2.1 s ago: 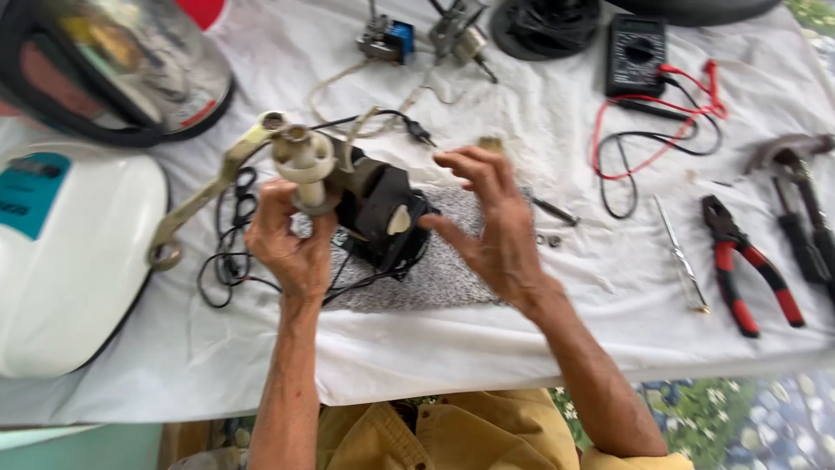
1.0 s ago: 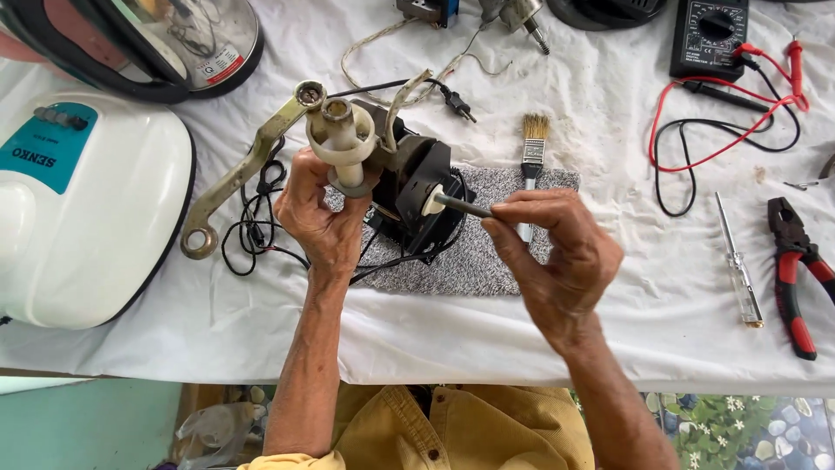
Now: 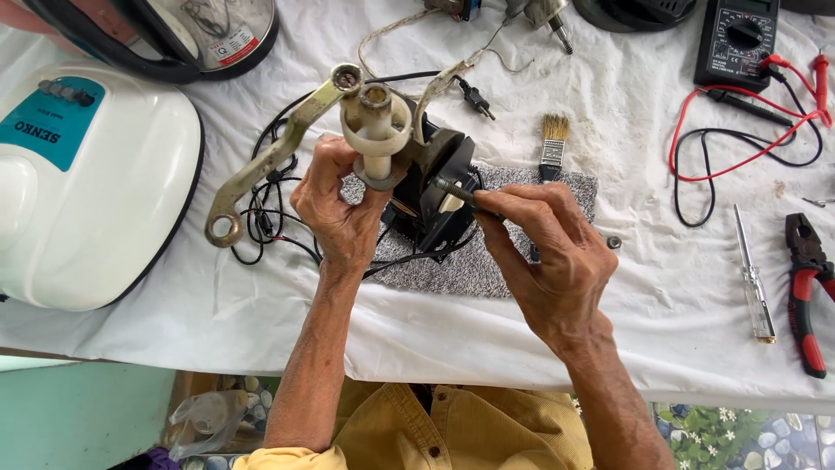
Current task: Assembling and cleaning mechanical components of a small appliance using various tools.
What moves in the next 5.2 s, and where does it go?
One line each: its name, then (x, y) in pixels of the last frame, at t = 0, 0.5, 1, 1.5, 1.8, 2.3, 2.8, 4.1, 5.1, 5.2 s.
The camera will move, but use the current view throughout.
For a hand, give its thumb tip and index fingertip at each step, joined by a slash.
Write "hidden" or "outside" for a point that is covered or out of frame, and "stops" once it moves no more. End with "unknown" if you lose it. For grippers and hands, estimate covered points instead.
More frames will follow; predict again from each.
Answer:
black fan mounting bracket with metal linkage: (424, 176) (419, 180) (406, 185) (398, 182) (394, 190) (396, 197) (410, 218) (419, 206) (412, 222) (415, 222)
dark metal bolt: (461, 193) (453, 195) (454, 199) (456, 201) (450, 206) (472, 209) (459, 221) (449, 241) (455, 260) (457, 254)
left hand: (397, 162)/(362, 166) (394, 158)/(371, 154) (384, 176)/(383, 172) (370, 187)/(365, 195) (371, 195)/(363, 203) (371, 199)/(364, 200) (381, 240)/(376, 200) (384, 194)/(378, 187) (378, 200)/(368, 201) (379, 201)/(367, 201)
right hand: (479, 206)/(482, 197) (487, 204)/(473, 186) (485, 210)/(484, 190) (490, 205)/(492, 193) (478, 206)/(483, 196) (491, 219)/(507, 187) (479, 219)/(486, 195) (467, 228)/(473, 183) (456, 242)/(448, 152) (458, 238)/(450, 151)

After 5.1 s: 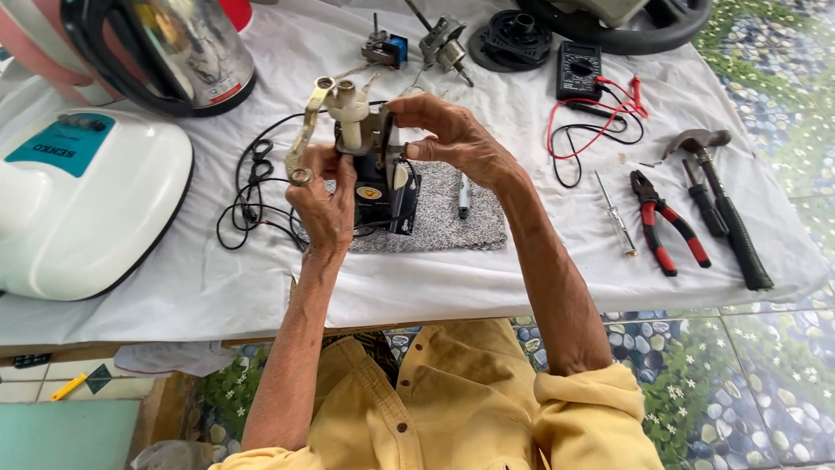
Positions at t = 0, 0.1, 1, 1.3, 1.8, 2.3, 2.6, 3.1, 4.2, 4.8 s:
left hand: (348, 152)/(341, 153) (349, 153)/(341, 153) (351, 155)/(342, 159) (352, 155)/(343, 159) (350, 159)/(347, 157) (351, 162)/(350, 158) (349, 158)/(344, 149) (345, 154)/(344, 144) (346, 154)/(341, 142) (344, 155)/(338, 133)
right hand: (398, 150)/(388, 103) (400, 151)/(390, 103) (412, 160)/(413, 142) (410, 156)/(411, 149) (403, 152)/(411, 150) (398, 154)/(406, 152) (397, 154)/(405, 144) (400, 129)/(399, 171) (396, 127)/(401, 170) (400, 154)/(406, 149)

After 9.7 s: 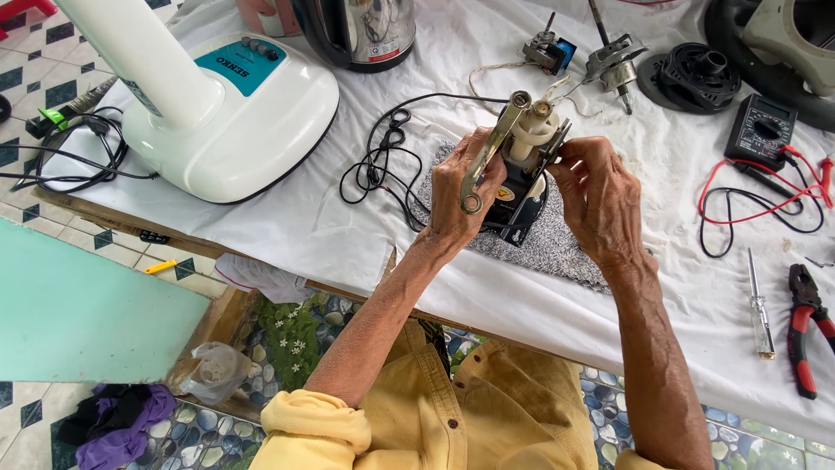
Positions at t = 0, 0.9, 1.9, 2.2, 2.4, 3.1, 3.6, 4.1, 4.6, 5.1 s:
black fan mounting bracket with metal linkage: (522, 176) (534, 170) (516, 182) (516, 173) (519, 151) (591, 84) (609, 99) (545, 202) (552, 204) (547, 179)
black power cord: (378, 159) (378, 159) (378, 159) (378, 159) (378, 159) (378, 159) (390, 171) (410, 123) (393, 153) (393, 153)
left hand: (493, 153)/(500, 129) (509, 163)/(509, 135) (512, 192)/(517, 113) (513, 192)/(524, 118) (536, 181)/(509, 108) (489, 230)/(491, 204) (500, 205)/(489, 215) (428, 139)/(430, 127) (410, 201)/(424, 162) (384, 221)/(377, 228)
right hand: (552, 165)/(565, 153) (560, 155)/(550, 174) (503, 207)/(569, 137) (513, 205)/(553, 133) (544, 189)/(551, 117) (565, 59)/(640, 20) (581, 153)/(629, 64) (562, 236)/(536, 149) (561, 203)/(583, 177) (510, 215)/(548, 175)

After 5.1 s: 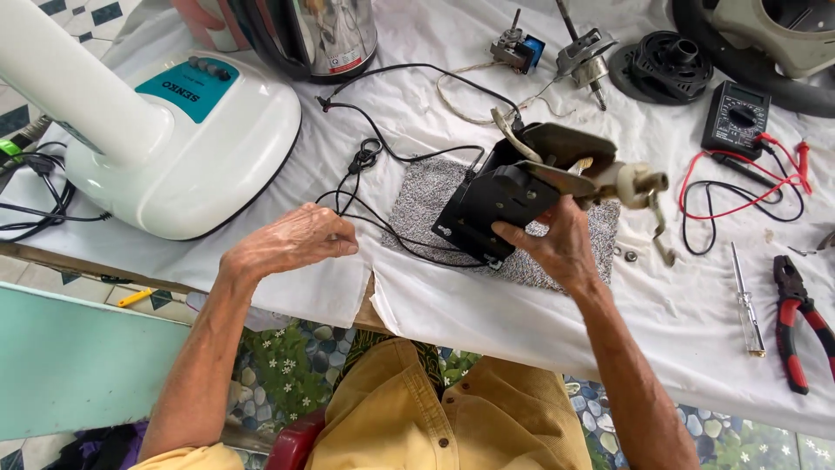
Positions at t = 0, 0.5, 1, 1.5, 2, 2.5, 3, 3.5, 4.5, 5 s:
black fan mounting bracket with metal linkage: (524, 185) (513, 179) (514, 180) (503, 184) stops
paintbrush with black handle: (587, 206) (587, 206) (587, 206) (587, 206) (587, 206) (587, 206) (587, 206) (587, 206) (587, 206) (604, 231)
left hand: (357, 247)/(350, 254) (498, 221)/(489, 128) (522, 203)/(504, 149) (316, 222)/(416, 165) (314, 277)/(353, 323) (342, 343)/(374, 363) (253, 327)/(281, 357) (265, 324)/(293, 352) (437, 260)/(431, 231) (487, 226)/(446, 161)
right hand: (489, 232)/(524, 186) (495, 223)/(506, 164) (501, 217)/(510, 164) (557, 236)/(562, 204) (520, 301)/(445, 295) (455, 349)/(433, 324) (442, 348)/(427, 335) (444, 343)/(432, 332) (574, 231)/(594, 220) (630, 254)/(623, 236)

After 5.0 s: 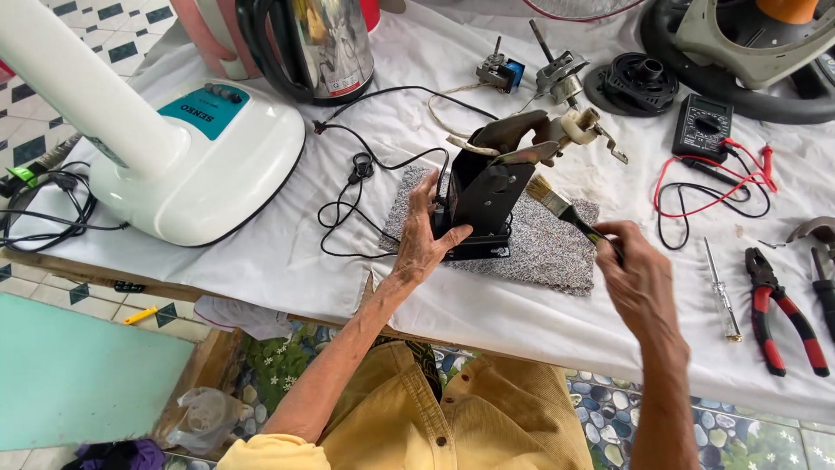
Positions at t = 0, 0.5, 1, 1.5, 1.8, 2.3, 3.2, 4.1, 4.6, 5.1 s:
paintbrush with black handle: (568, 213) (590, 221) (581, 209) (592, 231) (527, 256) (541, 239) (520, 257) (543, 212) stops
left hand: (474, 225)/(435, 168) (464, 224)/(447, 185) (464, 224)/(447, 187) (463, 224)/(446, 187) (462, 225)/(446, 186) (463, 223)/(446, 186) (462, 223)/(446, 187) (452, 210)/(444, 178) (460, 219)/(442, 181) (470, 224)/(448, 185)
right hand: (605, 246)/(599, 231) (623, 262)/(629, 239) (612, 247)/(614, 226) (620, 264)/(633, 261) (563, 282)/(581, 274) (555, 286)/(551, 273) (541, 301)/(537, 285) (519, 259)/(528, 230) stops

